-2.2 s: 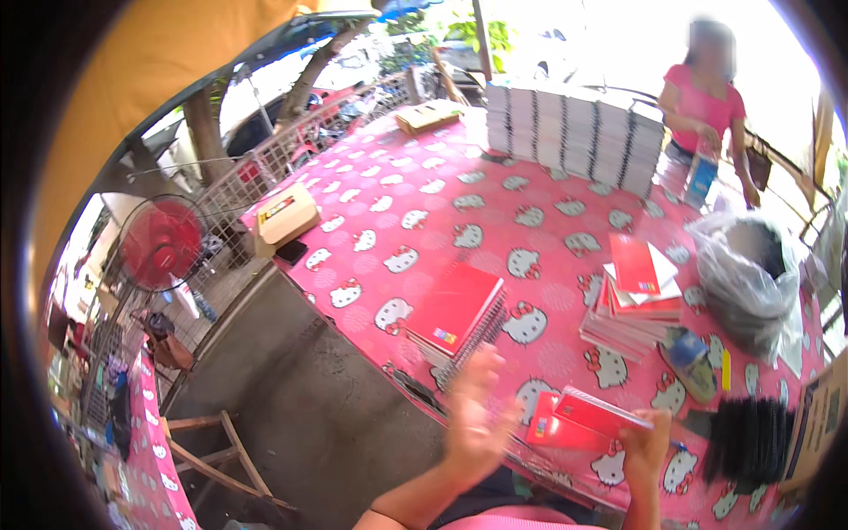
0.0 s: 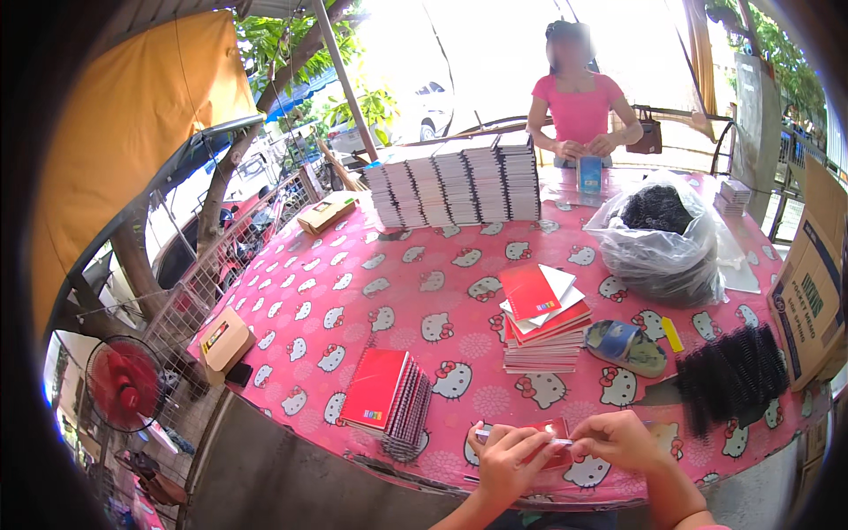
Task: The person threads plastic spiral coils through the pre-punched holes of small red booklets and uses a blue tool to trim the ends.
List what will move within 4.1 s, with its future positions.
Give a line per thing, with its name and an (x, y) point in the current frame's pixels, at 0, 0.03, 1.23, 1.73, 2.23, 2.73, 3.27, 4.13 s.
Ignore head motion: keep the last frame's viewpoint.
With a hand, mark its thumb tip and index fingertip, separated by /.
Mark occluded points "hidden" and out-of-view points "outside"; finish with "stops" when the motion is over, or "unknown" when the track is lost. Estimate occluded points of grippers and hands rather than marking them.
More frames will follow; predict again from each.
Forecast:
small red booklet: (525, 441) (524, 441) (522, 446) (535, 447) (540, 443) (533, 438) (539, 444) (544, 457)
black spiral coil: (583, 443) (583, 442) (592, 438) (597, 450) (592, 448) (566, 442) (557, 433) (548, 437)
worn blue slipper: (625, 347) (625, 347) (625, 347) (625, 344) (649, 391) (605, 411) (587, 381) (625, 343)
left hand: (556, 445)/(549, 434) (556, 445)/(549, 434) (551, 450)/(547, 429) (556, 450)/(547, 430) (559, 443)/(550, 430) (560, 442)/(549, 421) (520, 431)/(520, 412) (541, 438)/(546, 422)
right hand: (572, 448)/(573, 442) (571, 448)/(572, 441) (573, 442)/(573, 434) (628, 373)/(644, 342) (610, 417)/(611, 391) (612, 414)/(612, 394) (584, 395)/(584, 373) (570, 432)/(562, 420)

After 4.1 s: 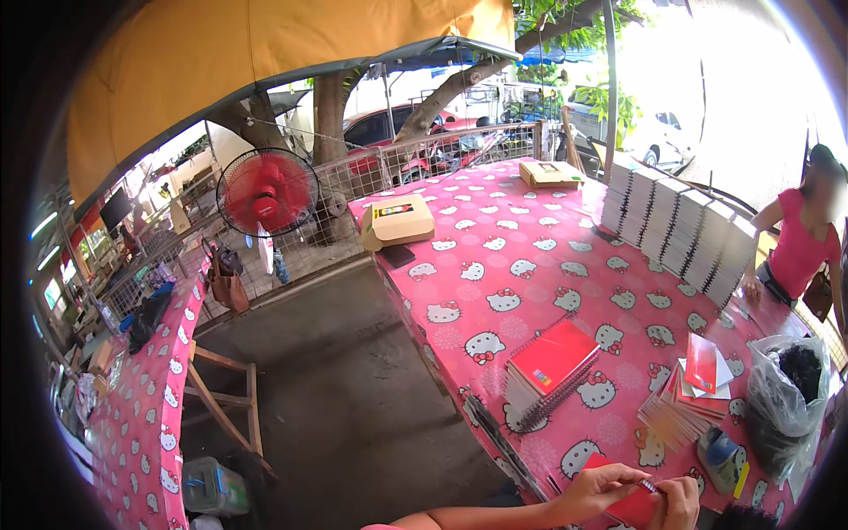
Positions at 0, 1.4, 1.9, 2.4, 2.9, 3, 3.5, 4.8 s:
small red booklet: (631, 501) (609, 501) (626, 352) (549, 353) stops
small red booklet: (604, 474) (604, 474) (604, 474) (604, 474) (623, 486) (622, 486) (606, 488) (619, 479)
black spiral coil: (647, 486) (626, 490) (590, 391) (567, 371) stops
left hand: (629, 485)/(641, 475) (610, 501)/(625, 487) (483, 364)/(491, 341) (466, 348)/(488, 334) (592, 447)/(586, 406) (599, 462)/(596, 418) (600, 476)/(618, 441) (636, 495)/(642, 484)
right hand: (657, 494)/(658, 481) (621, 500)/(638, 489) (653, 348)/(656, 331) (595, 356)/(611, 346) (636, 489)/(658, 485) (636, 489)/(660, 485) (627, 495)/(648, 493) (659, 513)/(667, 499)

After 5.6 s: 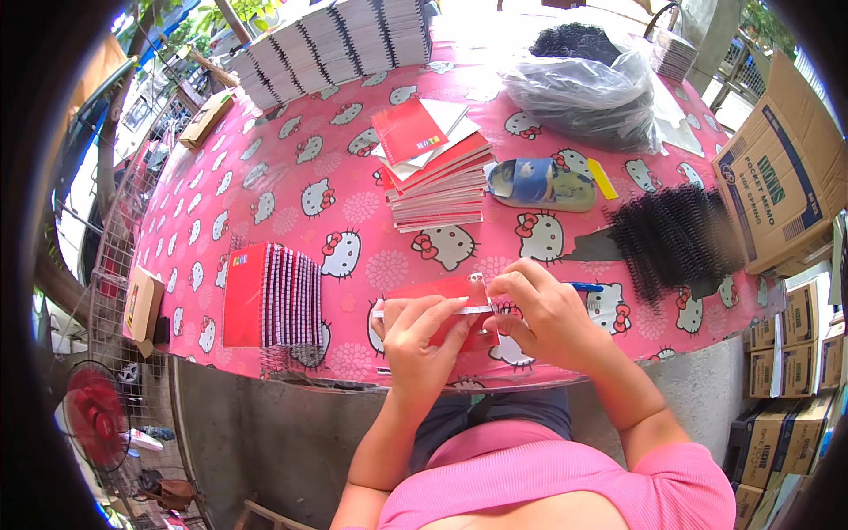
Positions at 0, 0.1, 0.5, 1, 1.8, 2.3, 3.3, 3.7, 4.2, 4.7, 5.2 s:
small red booklet: (435, 314) (431, 316) (443, 319) (446, 320) (440, 318) (461, 331) (459, 352) (459, 357) (454, 364) (454, 359) (401, 360)
black spiral coil: (510, 307) (510, 310) (518, 314) (495, 311) (453, 292) (486, 303) (477, 326) (473, 332) (459, 337) (459, 341) (395, 345)
worn blue slipper: (541, 184) (541, 184) (554, 173) (527, 243) (547, 150) (547, 165) (525, 209) stops
left hand: (466, 319)/(459, 300) (463, 320)/(457, 301) (471, 318)/(454, 299) (478, 318)/(454, 291) (415, 318)/(408, 299) (450, 310)/(448, 292) (468, 331)/(466, 309) (459, 337)/(458, 320) (451, 342)/(454, 323) (453, 349)/(446, 330) (404, 357)/(384, 334)
right hand: (490, 313)/(497, 297) (492, 313)/(495, 292) (572, 201)/(579, 175) (536, 259)/(532, 231) (571, 187)/(571, 165) (566, 196)/(574, 162) (472, 335)/(465, 318) (470, 339)/(475, 319) (453, 341)/(450, 318) (470, 343)/(459, 334) (413, 344)/(386, 343)

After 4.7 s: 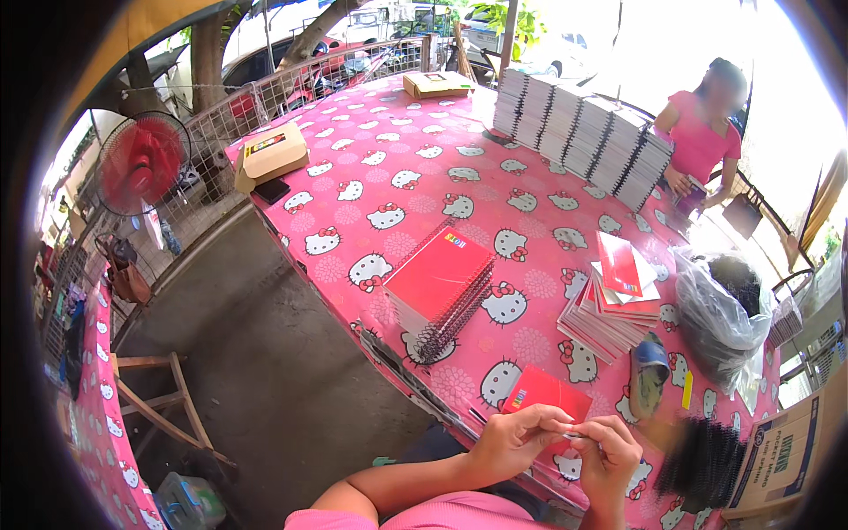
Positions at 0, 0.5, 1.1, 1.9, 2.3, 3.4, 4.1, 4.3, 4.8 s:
small red booklet: (556, 441) (534, 418) (436, 276) stops
small red booklet: (547, 401) (547, 401) (547, 401) (547, 401) (572, 406) (561, 411) (553, 413) stops
black spiral coil: (572, 432) (541, 406) (415, 249) stops
black spiral coil: hidden hidden hidden hidden hidden hidden (628, 419) (620, 441) (606, 447)
left hand: (555, 435)/(565, 419) (525, 416)/(529, 391) (390, 292)/(378, 269) (425, 395)/(412, 342) (538, 394)/(532, 349) (583, 426)/(582, 418) (574, 427)/(574, 416) stops
right hand: (573, 438)/(577, 427) (549, 414)/(541, 401) (457, 233)/(489, 196) (586, 406)/(605, 397) (575, 419)/(606, 412) (677, 438)/(690, 439) (633, 429)/(638, 414) (602, 440)/(612, 426) (593, 447)/(596, 426)

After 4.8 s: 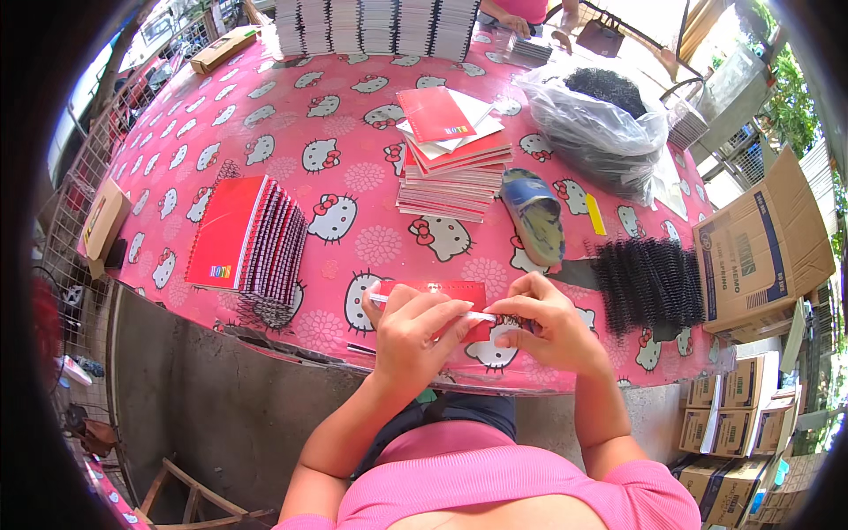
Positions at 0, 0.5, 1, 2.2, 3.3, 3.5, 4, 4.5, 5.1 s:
small red booklet: (433, 311) (434, 310) (433, 312) (437, 310) (432, 303) (401, 265) (425, 287) (211, 277) (221, 224)
small red booklet: (444, 297) (444, 297) (444, 297) (444, 297) (444, 297) (444, 297) (444, 297) (444, 297) (477, 298)
black spiral coil: (519, 321) (511, 315) (508, 319) (477, 317) (458, 300) (442, 257) (451, 286) (203, 272) hidden
worn blue slipper: (534, 217) (534, 217) (534, 217) (505, 275) (536, 195) stops
blue-handled cutting pliers: (529, 329) (529, 329) (529, 329) (529, 329) (529, 329) (529, 329) (467, 338) (535, 310) (536, 331)
left hand: (469, 321)/(464, 305) (461, 322)/(464, 304) (464, 324)/(463, 308) (463, 323)/(448, 292) (421, 299)/(411, 280) (423, 316)/(423, 306) (436, 323)/(433, 314) (189, 254)/(169, 221) (360, 236)/(338, 139)
right hand: (505, 326)/(493, 303) (492, 322)/(499, 307) (485, 317)/(495, 313) (525, 266)/(513, 257) (551, 223)/(566, 202) (533, 301)/(555, 267) (475, 353)/(478, 324) (541, 315)/(558, 290) (484, 303)/(513, 291)

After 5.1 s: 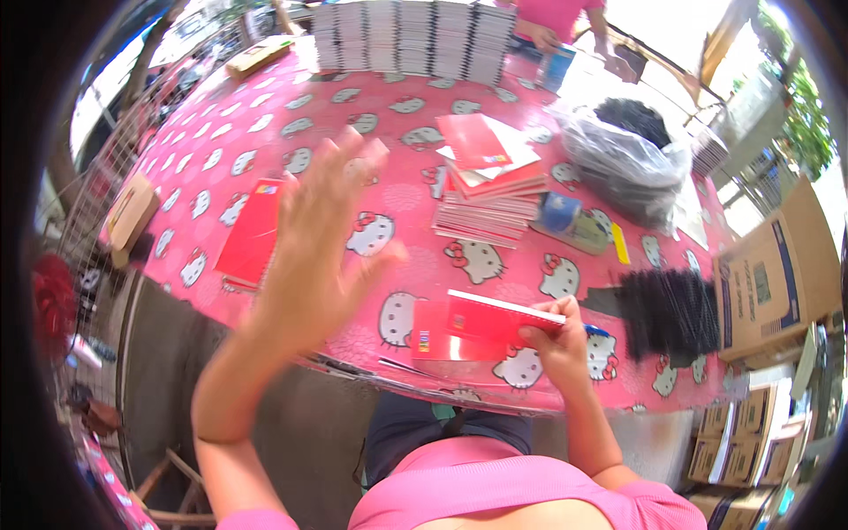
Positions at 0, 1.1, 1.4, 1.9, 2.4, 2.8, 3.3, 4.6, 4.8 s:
small red booklet: (504, 321) (464, 328) (462, 329) (460, 330) (459, 331) (460, 331) (457, 331) (449, 310) (461, 311)
black spiral coil: hidden (537, 338) (539, 335) (529, 339) (527, 346) (512, 344) (472, 324) (474, 306) (483, 308)
worn blue slipper: (572, 223) (572, 223) (572, 223) (572, 223) (568, 216) (601, 304) (549, 305) (567, 255) (567, 255)
blue-handled cutting pliers: (592, 331) (592, 331) (592, 331) (592, 331) (592, 331) (592, 331) (592, 331) (552, 350) (505, 358)
left hand: (402, 259)/(383, 164) (496, 339)/(500, 329) (496, 341)/(495, 326) (493, 343)/(488, 327) (494, 345)/(485, 324) (497, 350)/(488, 320) (460, 325)/(446, 295) (467, 339)/(461, 330) (469, 342)/(465, 332)
right hand: (510, 326)/(537, 315) (537, 342)/(535, 323) (528, 336)/(527, 321) (509, 342)/(518, 328) (570, 242)/(588, 222) (560, 311)/(565, 290) (543, 296)/(543, 277) (544, 363)/(554, 332) (508, 380)/(513, 340)

